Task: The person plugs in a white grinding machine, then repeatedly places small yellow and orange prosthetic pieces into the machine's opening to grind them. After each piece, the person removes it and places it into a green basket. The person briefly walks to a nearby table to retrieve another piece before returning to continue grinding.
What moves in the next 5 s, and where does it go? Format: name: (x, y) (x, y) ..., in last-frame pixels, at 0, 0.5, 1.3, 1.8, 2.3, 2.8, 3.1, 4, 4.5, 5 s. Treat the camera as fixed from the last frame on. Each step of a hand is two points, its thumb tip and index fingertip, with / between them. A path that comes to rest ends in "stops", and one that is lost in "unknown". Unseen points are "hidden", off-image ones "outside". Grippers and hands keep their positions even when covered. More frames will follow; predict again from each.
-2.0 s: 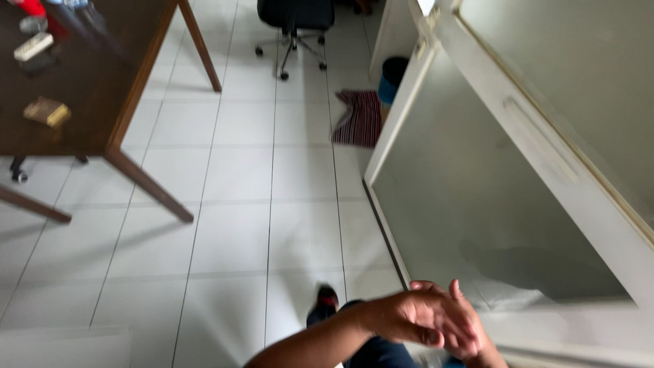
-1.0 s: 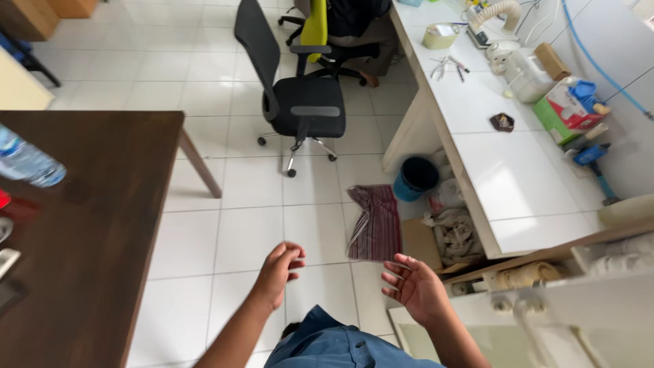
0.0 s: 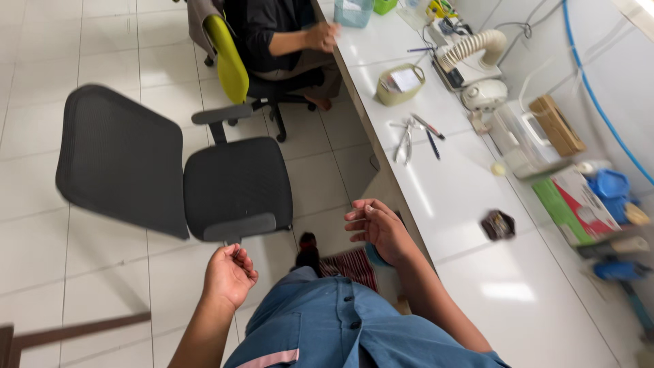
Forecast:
clear plastic bag with white paper slip: (404, 80) (404, 80) (396, 68) (418, 51) (443, 28) (448, 15) (447, 8) outside outside outside
left hand: (234, 238)/(237, 241) (307, 91)/(310, 95) (280, 71)/(284, 73) (287, 73)/(292, 76) (282, 78)/(286, 80) (282, 74)/(286, 76) (281, 72)/(285, 74) (285, 63)/(289, 67) (284, 65)/(288, 68) (283, 70)/(288, 72)
right hand: (369, 205)/(356, 204) (391, 125)/(382, 127) (387, 92)/(400, 74) (415, 80)/(415, 70) (446, 67)/(453, 55) (452, 72)/(456, 58) (448, 73)/(457, 65) (419, 94)/(426, 81) (417, 72)/(414, 74) (418, 80)/(424, 71)

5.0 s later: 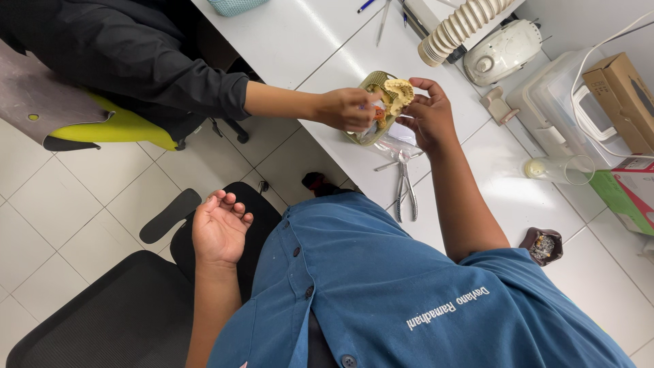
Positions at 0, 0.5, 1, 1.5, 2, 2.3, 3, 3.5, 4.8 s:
olive green plastic basket: (372, 108) (372, 108) (372, 108) (372, 108) (372, 108) (372, 108) (372, 108) (372, 108) (357, 11)
clear plastic bag with white paper slip: (400, 140) (400, 140) (400, 140) (400, 140) (400, 140) (400, 140) (400, 140) (400, 140) (360, 4)
yellow dental cast: (398, 94) (421, 92) (425, 93) (432, 107) (423, 92) (421, 89) (447, 188) (480, 297) (437, 261)
left hand: (213, 198)/(221, 195) (228, 185)/(240, 179) (225, 187)/(238, 183) (228, 189)/(240, 184) (222, 191)/(233, 185) (236, 188)/(246, 182) (355, 93)/(339, 85) (390, 89)/(377, 68) (330, 37)/(333, 28)
right hand: (404, 103)/(408, 77) (424, 101)/(433, 72) (425, 104)/(434, 73) (433, 79)/(428, 82) (420, 62)/(422, 64) (428, 81)/(420, 67) (453, 191)/(465, 179) (486, 299)/(497, 293) (444, 263)/(453, 261)

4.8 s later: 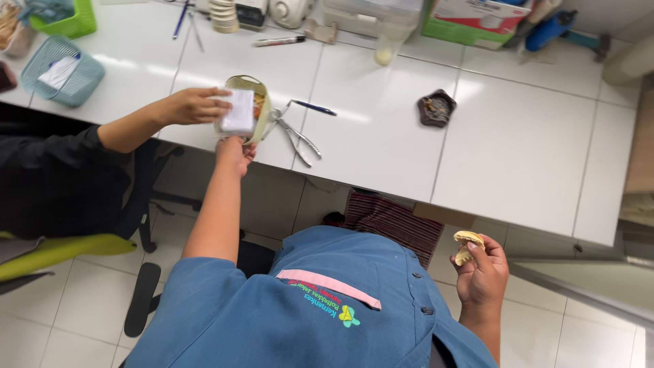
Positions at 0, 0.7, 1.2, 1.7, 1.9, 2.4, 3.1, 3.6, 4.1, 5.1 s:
olive green plastic basket: (243, 110) (467, 138) outside outside outside outside outside outside outside outside
clear plastic bag with white paper slip: (236, 111) (471, 139) outside outside outside outside outside outside outside outside
yellow dental cast: (467, 245) outside outside outside outside outside outside outside outside outside
left hand: (246, 128)/(246, 119) (391, 146)/(383, 118) (600, 360)/(608, 359) outside outside outside outside outside outside outside
right hand: (473, 245)/(479, 236) outside/(609, 366) outside outside outside outside outside outside outside outside

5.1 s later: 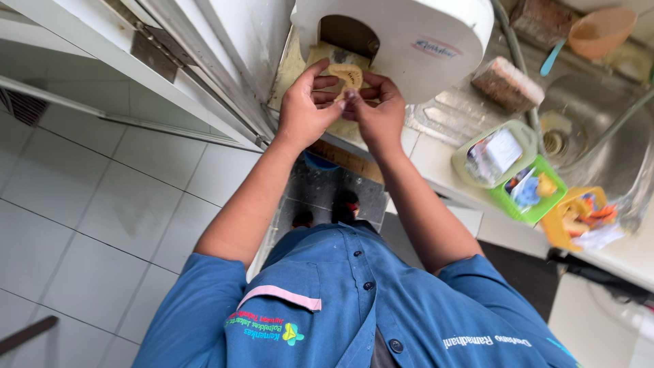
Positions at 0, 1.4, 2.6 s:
yellow dental cast: (345, 79) (340, 57) (338, 58)
left hand: (346, 97)/(329, 59) (336, 79)/(338, 67) (343, 80)/(339, 76)

